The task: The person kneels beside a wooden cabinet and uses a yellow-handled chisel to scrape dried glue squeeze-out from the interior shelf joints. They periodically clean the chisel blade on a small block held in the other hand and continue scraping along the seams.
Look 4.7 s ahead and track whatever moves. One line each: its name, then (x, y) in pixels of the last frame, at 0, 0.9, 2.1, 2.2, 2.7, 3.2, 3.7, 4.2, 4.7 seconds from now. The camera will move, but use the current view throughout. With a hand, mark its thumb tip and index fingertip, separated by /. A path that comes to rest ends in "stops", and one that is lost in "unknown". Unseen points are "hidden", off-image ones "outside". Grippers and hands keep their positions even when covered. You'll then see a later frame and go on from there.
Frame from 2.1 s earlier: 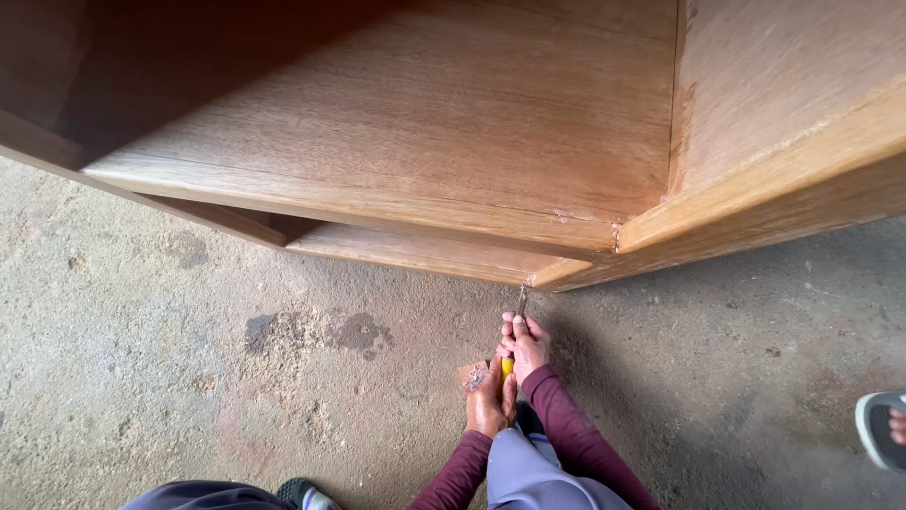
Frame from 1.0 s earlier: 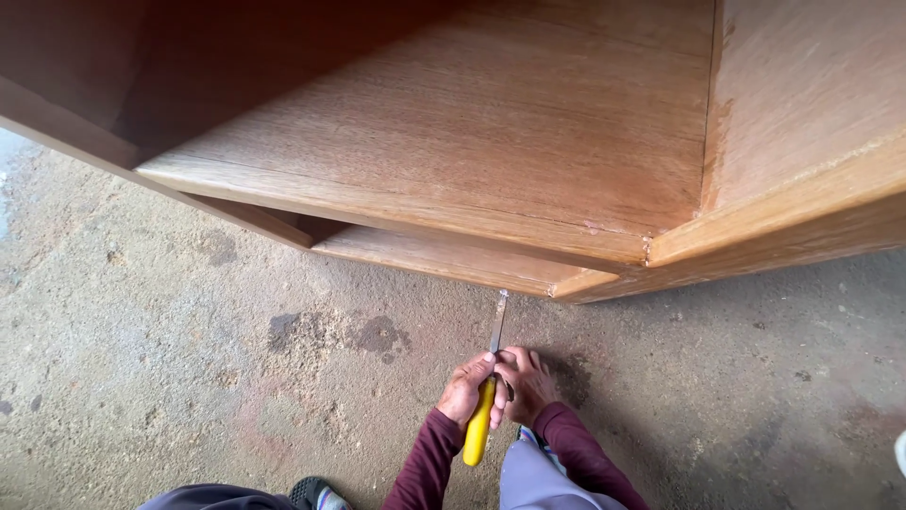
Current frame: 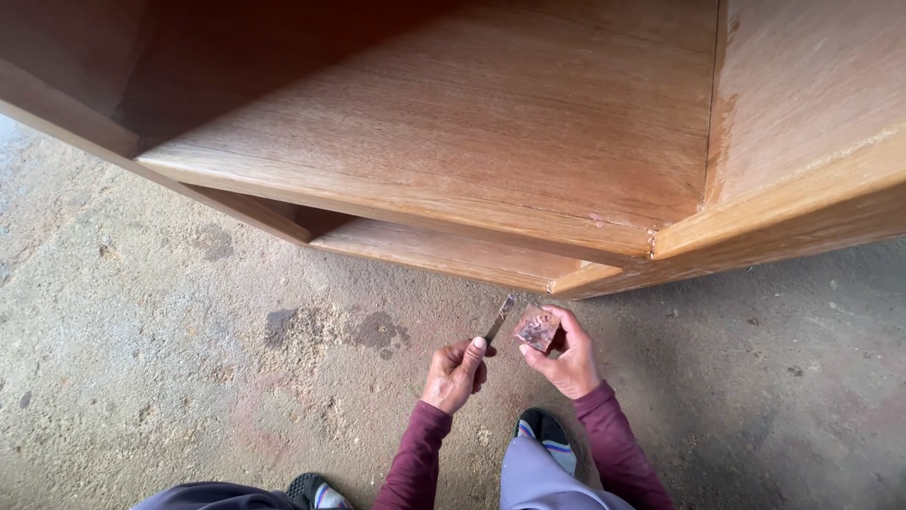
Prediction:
yellow-handled chisel: (480, 350) (493, 364) (470, 351) (479, 349) (444, 335) (479, 337) (497, 334) (511, 336) (520, 339)
small glue-smeared wooden block: (537, 329) (552, 342) (593, 336) (582, 340) (522, 367) (497, 394) stops
left hand: (480, 341)/(493, 359) (501, 354)/(496, 375) (492, 346)/(486, 347) (505, 348)/(494, 343) (452, 332)/(447, 328) (478, 340)/(488, 313) (503, 347)/(507, 313) (507, 357)/(507, 330) (513, 359)/(516, 337)
right hand: (522, 349)/(539, 309) (553, 361)/(544, 323) (590, 364)/(594, 311) (577, 368)/(583, 316) (512, 384)/(526, 345) (499, 423)/(515, 354) (526, 308)/(517, 309) (531, 308)/(519, 309) (535, 307)/(523, 313)

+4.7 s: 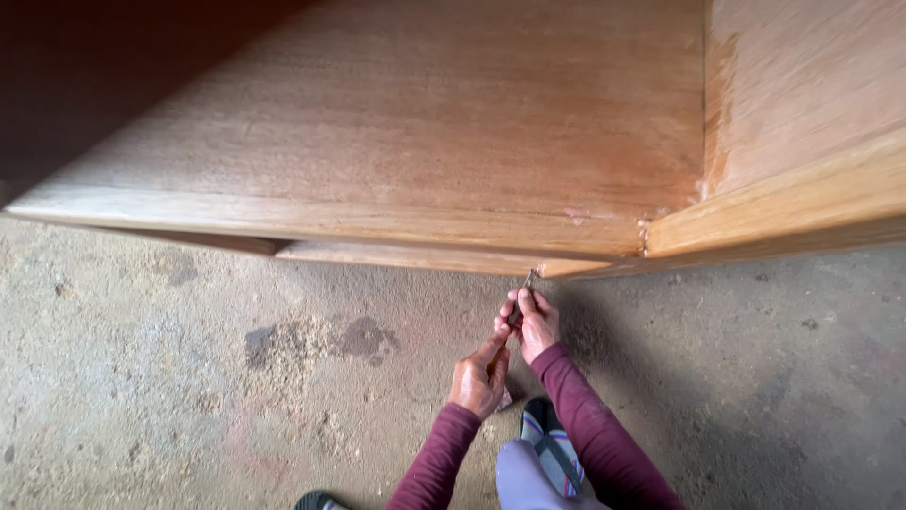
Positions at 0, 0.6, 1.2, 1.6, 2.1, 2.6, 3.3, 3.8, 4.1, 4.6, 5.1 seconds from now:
yellow-handled chisel: (510, 329) (514, 327) (518, 328) (521, 327) (524, 338) (517, 347) (521, 344) (517, 333) (520, 339) (524, 329) (519, 330)
left hand: (504, 354)/(505, 328) (511, 350)/(510, 325) (517, 355)/(515, 329) (524, 353)/(519, 327) (529, 361)/(522, 334) (523, 372)/(517, 346) (523, 369)/(517, 343) (522, 358)/(516, 333) (522, 356)/(517, 332) (527, 351)/(522, 329) (521, 354)/(514, 328)

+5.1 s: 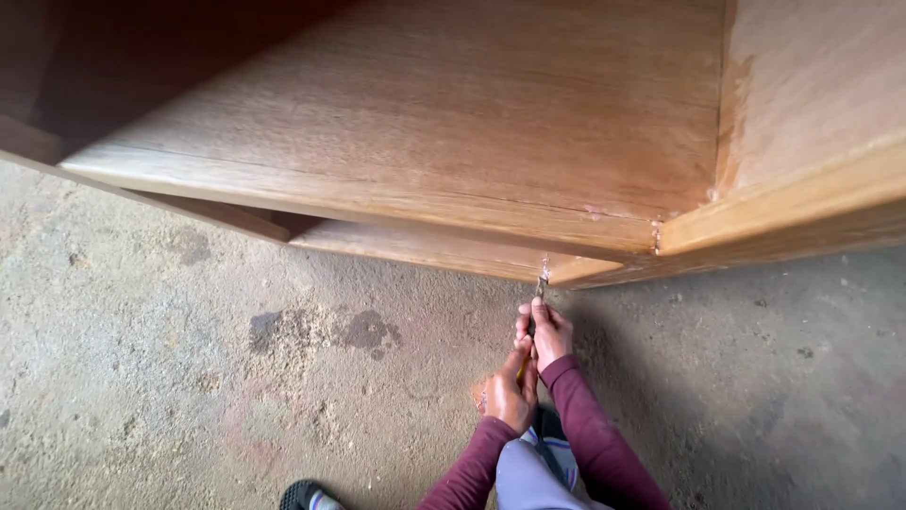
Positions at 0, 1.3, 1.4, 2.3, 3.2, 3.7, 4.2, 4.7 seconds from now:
left hand: (531, 363)/(526, 337) (521, 384)/(511, 355) (521, 383)/(513, 355) (520, 381)/(515, 350) (519, 370)/(513, 344) (523, 375)/(518, 349) (518, 376)/(515, 350) (517, 368)/(510, 336)
right hand: (536, 293)/(523, 305) (531, 330)/(514, 333) (533, 328)/(514, 329) (529, 323)/(514, 329) (528, 319)/(515, 327) (531, 319)/(517, 324) (528, 316)/(513, 320) (525, 311)/(511, 316)

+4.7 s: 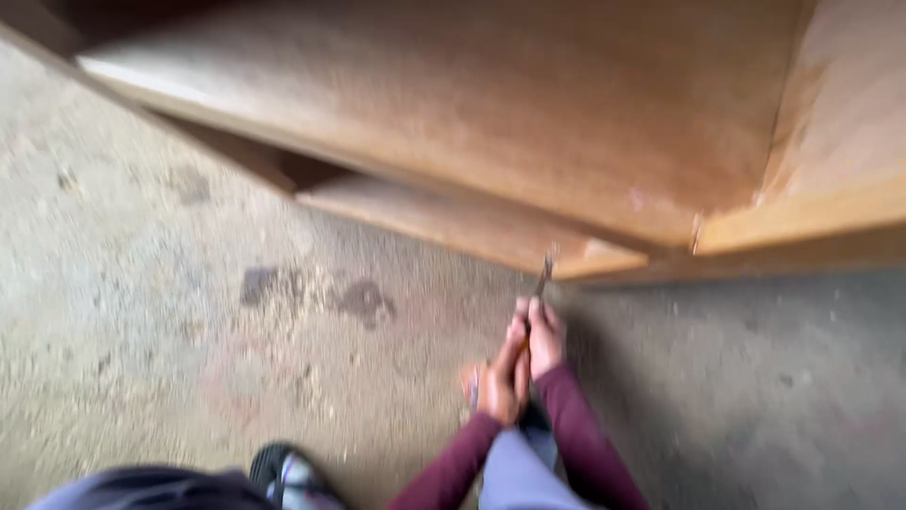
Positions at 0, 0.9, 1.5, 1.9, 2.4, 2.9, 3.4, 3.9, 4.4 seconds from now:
yellow-handled chisel: (528, 329) (503, 268) (495, 255) (519, 236) (523, 236) (532, 248) (524, 239) stops
left hand: (523, 360)/(519, 328) (491, 264)/(478, 241) (527, 272)/(529, 270) (537, 256)/(532, 242) (547, 268)/(546, 259) (550, 279)/(555, 266) (544, 274)/(548, 261) (555, 279)/(561, 260) (551, 277)/(552, 266)
right hand: (537, 306)/(521, 309) (529, 268)/(519, 271) (532, 267)/(509, 269) (616, 290)/(622, 285) (589, 265)/(624, 242) (589, 252)/(631, 225) (593, 255)/(625, 235) stops

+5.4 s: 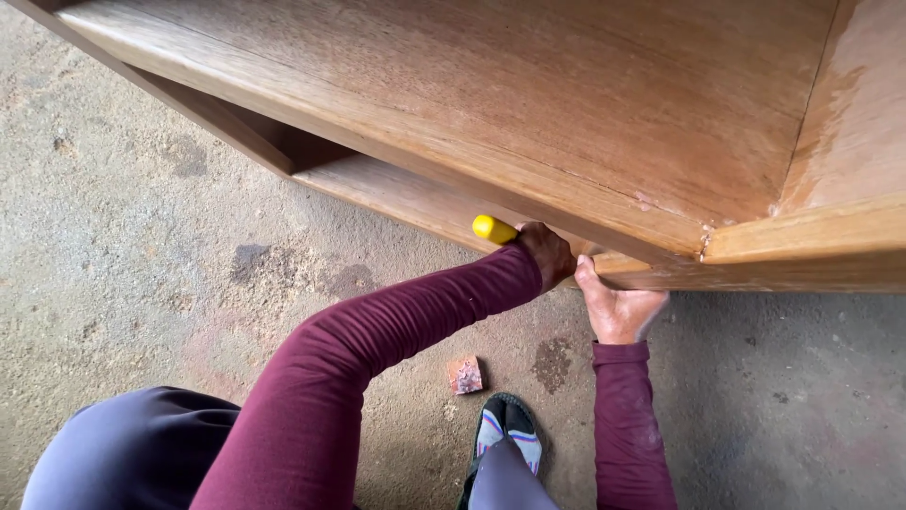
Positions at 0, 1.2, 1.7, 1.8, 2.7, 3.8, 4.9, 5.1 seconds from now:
yellow-handled chisel: (525, 242) (528, 235) (532, 237) (534, 241) (531, 242) (520, 251) (495, 240) (437, 231)
left hand: (542, 283)/(548, 265) (552, 271)/(547, 259) (552, 279)/(547, 266) (559, 277)/(551, 268) (552, 282)/(547, 270) (543, 288)/(548, 273) (523, 272)/(522, 260) (477, 232)/(510, 217)
right hand: (582, 259)/(611, 245) (580, 261)/(606, 249) (581, 260)/(609, 245) (580, 262)/(611, 246) (581, 261)/(609, 245) (583, 261)/(613, 247) (582, 265)/(623, 245) (547, 322)/(595, 298)

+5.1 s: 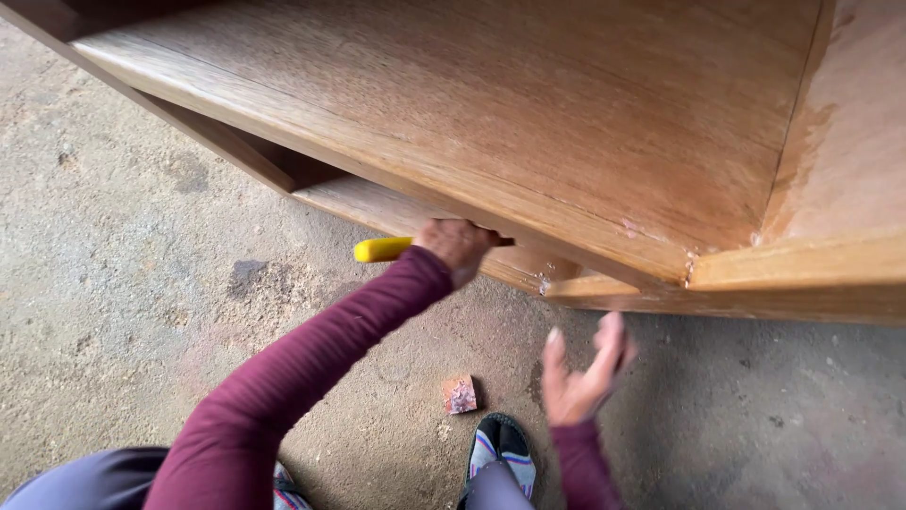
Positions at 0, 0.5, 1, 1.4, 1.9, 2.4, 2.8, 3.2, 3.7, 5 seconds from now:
yellow-handled chisel: (433, 245) (304, 290) (252, 334) (238, 337) (255, 333) (338, 312) (396, 304) (418, 301) (451, 316) (460, 290)
left hand: (473, 246)/(506, 232) (333, 268)/(355, 257) (291, 309)/(305, 289) (283, 310)/(304, 289) (308, 323)/(299, 319) (366, 302)/(361, 303) (421, 297)/(434, 280) (431, 299)/(453, 275) (449, 322)/(469, 297) (466, 299)/(496, 284)
right hand: (541, 337)/(589, 313) (484, 238)/(522, 231) (468, 278)/(500, 243) (455, 296)/(495, 256) (446, 326)/(467, 279) (447, 316)/(463, 279) (457, 345)/(465, 309) (461, 369)/(465, 340) (552, 439)/(553, 416) (499, 287)/(493, 282)

